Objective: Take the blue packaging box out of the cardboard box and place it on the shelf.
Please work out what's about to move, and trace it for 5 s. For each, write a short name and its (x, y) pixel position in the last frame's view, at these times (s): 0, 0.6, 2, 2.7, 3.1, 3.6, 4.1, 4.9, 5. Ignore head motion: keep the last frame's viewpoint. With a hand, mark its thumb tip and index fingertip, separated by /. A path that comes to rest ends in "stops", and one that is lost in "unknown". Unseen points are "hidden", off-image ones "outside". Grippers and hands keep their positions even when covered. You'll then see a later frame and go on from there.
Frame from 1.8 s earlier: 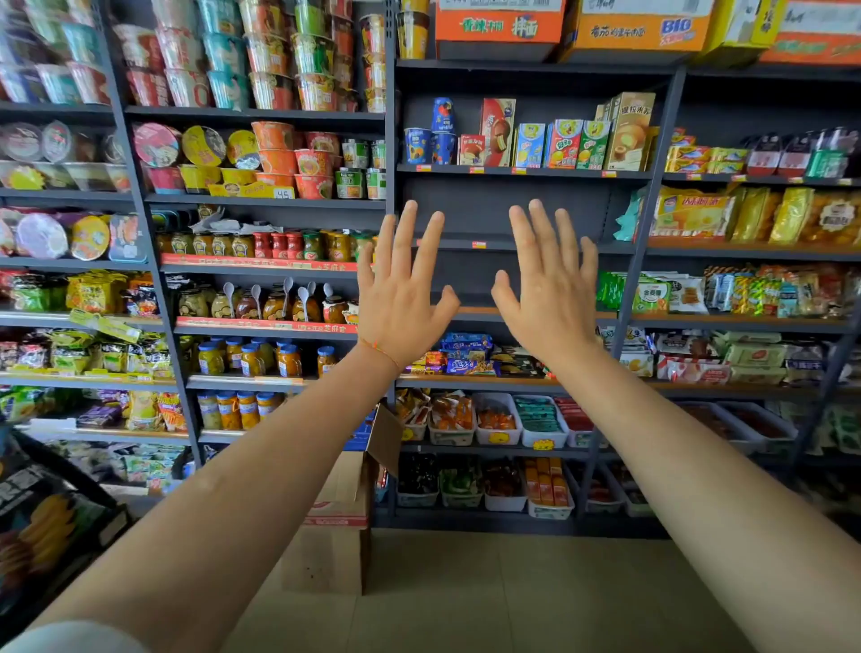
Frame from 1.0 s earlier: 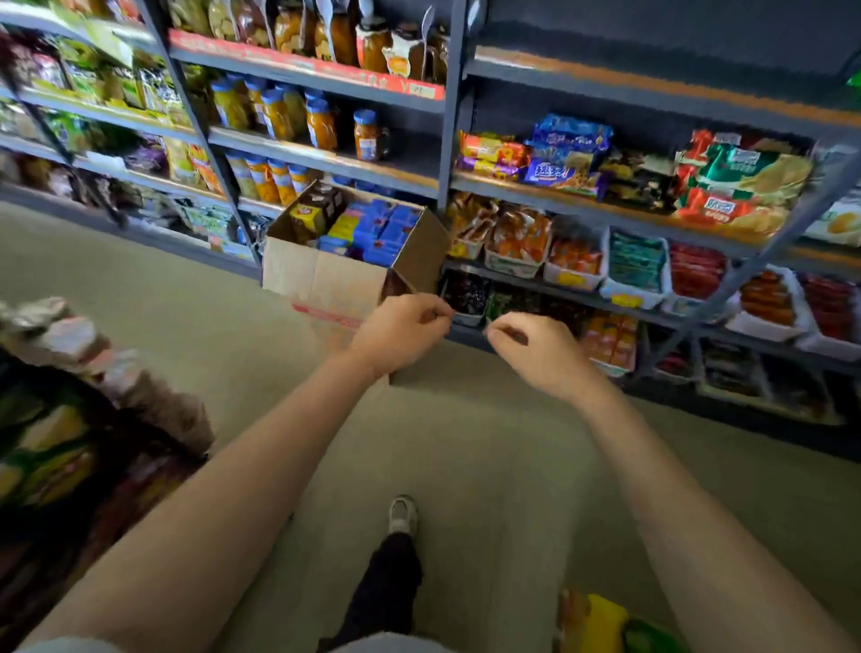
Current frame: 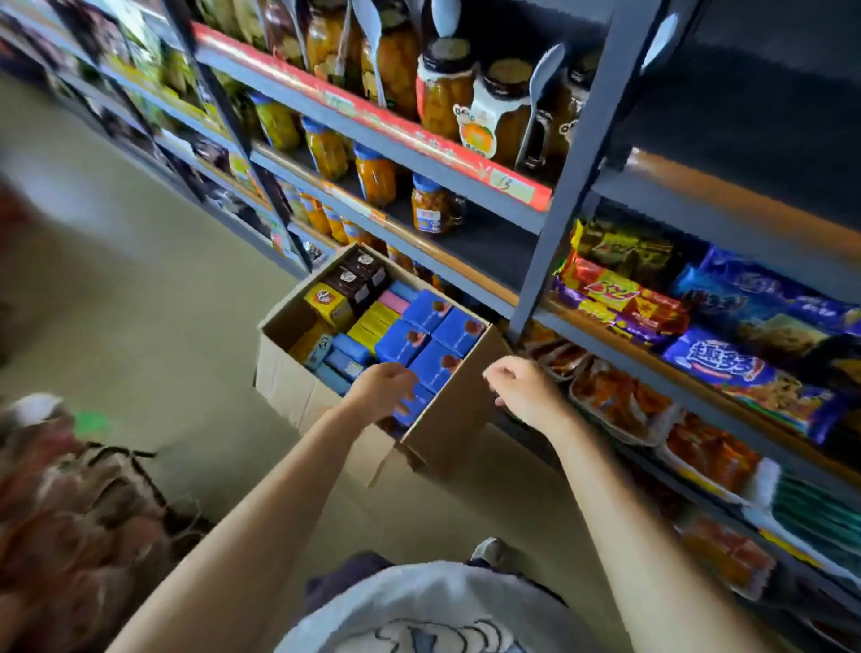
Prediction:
blue Oreo box with pink base: (401, 342) (401, 342) (395, 342) (377, 335) (396, 343) (404, 345) (385, 295) outside outside
left hand: (408, 382)/(414, 389) (337, 347)/(341, 358) (319, 354)/(336, 340) (352, 346)/(356, 314) (384, 360)/(380, 336) (399, 373)/(389, 334) (366, 276)/(374, 273) outside outside
right hand: (489, 371)/(484, 384) (401, 352)/(410, 345) (383, 361)/(412, 322) (400, 319)/(418, 294) (403, 353)/(417, 342) (430, 380)/(437, 353) (426, 297)/(425, 300) outside outside

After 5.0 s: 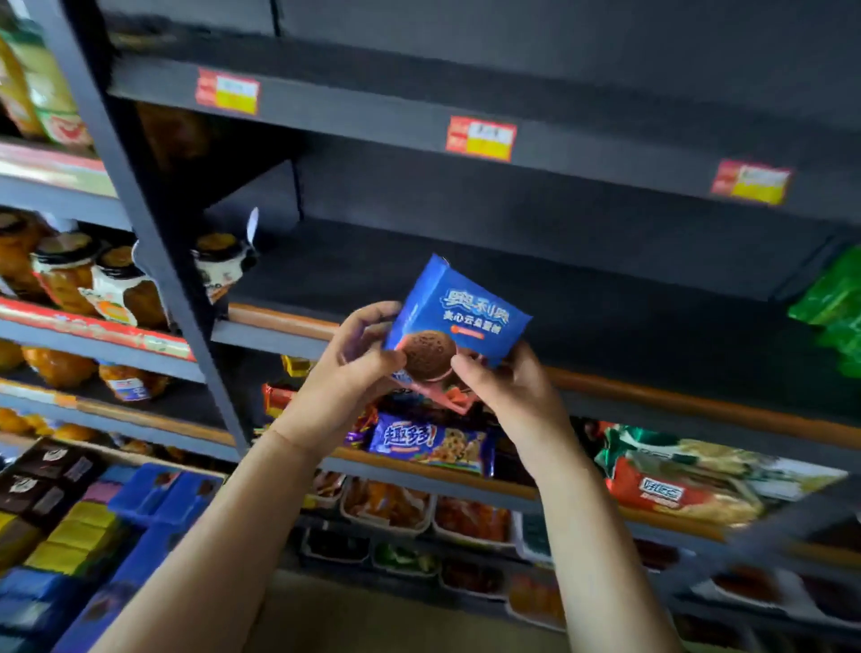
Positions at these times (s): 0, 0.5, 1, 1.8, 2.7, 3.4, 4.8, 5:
blue Oreo box with pink base: (455, 334) (695, 274) outside (800, 38) hidden hidden outside outside
blue Oreo box with pink base: (94, 618) (94, 618) (94, 618) (94, 618) (94, 618) (84, 633) (634, 322) (720, 312)
left hand: (404, 363)/(404, 318) (589, 339)/(553, 264) (775, 36)/outside (687, 85)/(683, 18) (103, 592)/(113, 600) (93, 644)/(87, 615) (555, 291)/(568, 322) (714, 313)/(687, 239)
right hand: (448, 368)/(466, 339) (612, 350)/(688, 261) outside (767, 72)/(801, 54) (180, 538)/(178, 539) outside/(104, 584) (658, 329)/(623, 287) (793, 272)/(759, 242)

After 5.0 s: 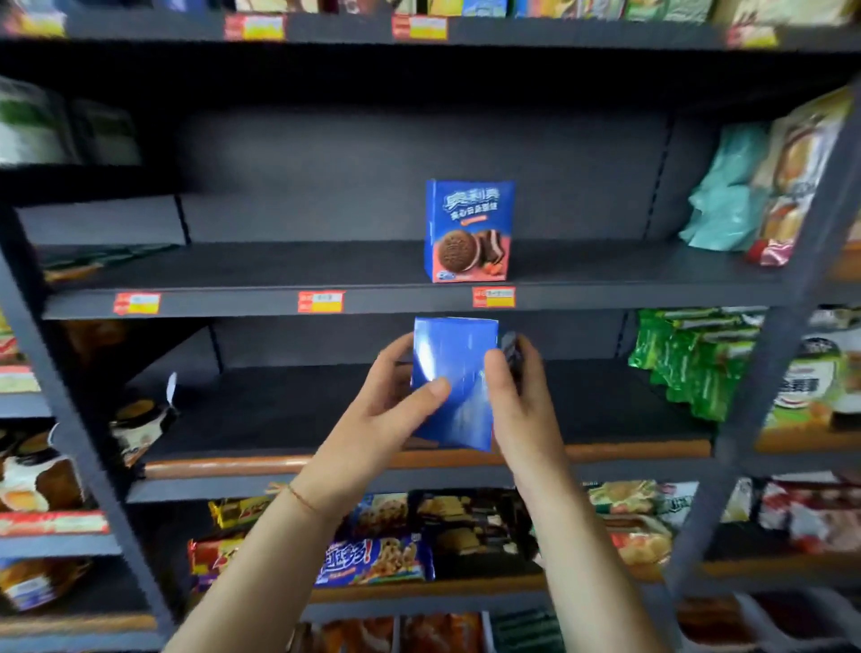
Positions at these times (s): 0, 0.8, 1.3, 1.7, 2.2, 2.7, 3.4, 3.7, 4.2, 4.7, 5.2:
blue Oreo box with pink base: (456, 382) (501, 220) (472, 234) (464, 231) (463, 202) stops
blue Oreo box with brown base: outside outside outside outside outside outside outside outside (221, 556) (447, 349) (467, 242)
left hand: (445, 384)/(435, 343) (491, 240)/(465, 204) (472, 248)/(439, 207) (452, 252)/(426, 210) (271, 398)/(285, 406) outside outside outside (162, 564)/(174, 556) (432, 377)/(409, 333) (486, 251)/(461, 214)
right hand: (483, 351)/(488, 334) (511, 260)/(551, 203) (494, 251)/(516, 205) (484, 247)/(505, 208) (311, 402)/(306, 409) outside outside outside (188, 574)/(222, 534) (453, 383)/(480, 328) (500, 253)/(524, 225)

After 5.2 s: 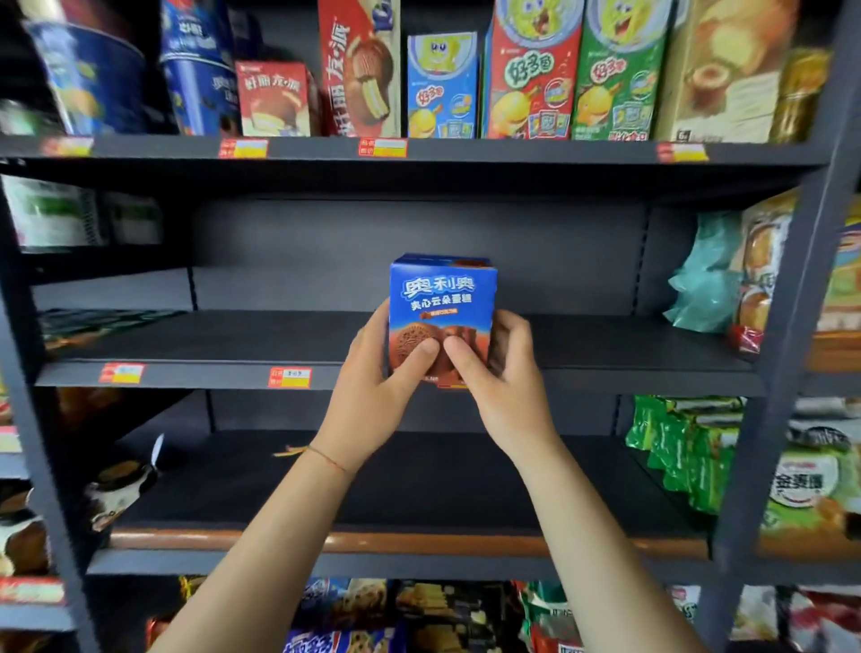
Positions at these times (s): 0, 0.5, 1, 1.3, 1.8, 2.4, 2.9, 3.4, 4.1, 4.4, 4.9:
blue Oreo box with brown base: (441, 320) (435, 319) (418, 295) stops
blue Oreo box with brown base: outside outside outside outside outside outside outside (159, 587) (447, 329) (444, 315) (444, 318)
left hand: (432, 340)/(417, 304) (430, 326)/(410, 302) (379, 345)/(374, 318) (229, 550)/(245, 553) outside outside outside (127, 596)/(155, 596) (427, 356)/(410, 317) (430, 329)/(430, 310) (429, 324)/(409, 303)
right hand: (448, 342)/(477, 314) (446, 328)/(473, 307) (454, 350)/(470, 323) (292, 532)/(283, 530) outside outside outside (176, 590)/(197, 578) (456, 349)/(478, 326) (459, 329)/(461, 313) (452, 321)/(462, 322)

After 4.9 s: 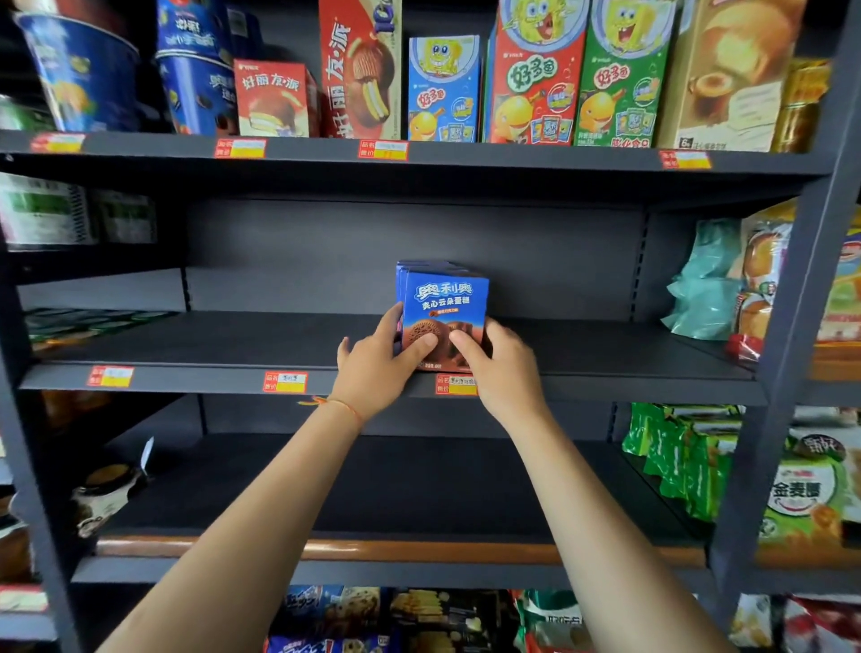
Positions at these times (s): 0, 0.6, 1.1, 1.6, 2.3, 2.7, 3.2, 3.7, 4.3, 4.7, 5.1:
blue Oreo box with brown base: (444, 323) (428, 323) (437, 280) (443, 236) (431, 224) stops
left hand: (428, 329)/(408, 307) (438, 325)/(417, 310) (421, 291)/(428, 264) (409, 257)/(411, 236) (405, 252)/(397, 247) (414, 268)/(402, 257) (414, 267)/(401, 255) (240, 383)/(266, 392) outside outside outside
right hand: (452, 326)/(462, 327) (436, 335)/(451, 321) (450, 302)/(476, 263) (449, 254)/(484, 258) (449, 249)/(467, 253) (452, 256)/(465, 262) (451, 256)/(460, 259) (289, 374)/(278, 388) outside outside outside

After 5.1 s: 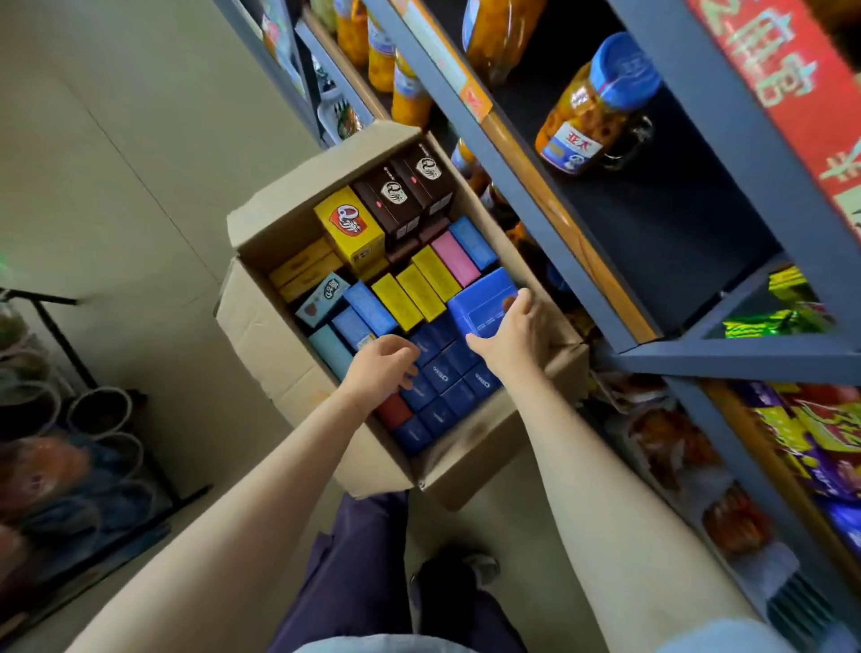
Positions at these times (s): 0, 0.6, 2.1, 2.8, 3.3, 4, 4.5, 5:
blue Oreo box with pink base: (486, 304) outside hidden hidden hidden hidden hidden hidden
left hand: (409, 352)/(419, 356) (855, 528)/(754, 378) unknown
right hand: (469, 338)/(517, 300) outside unknown

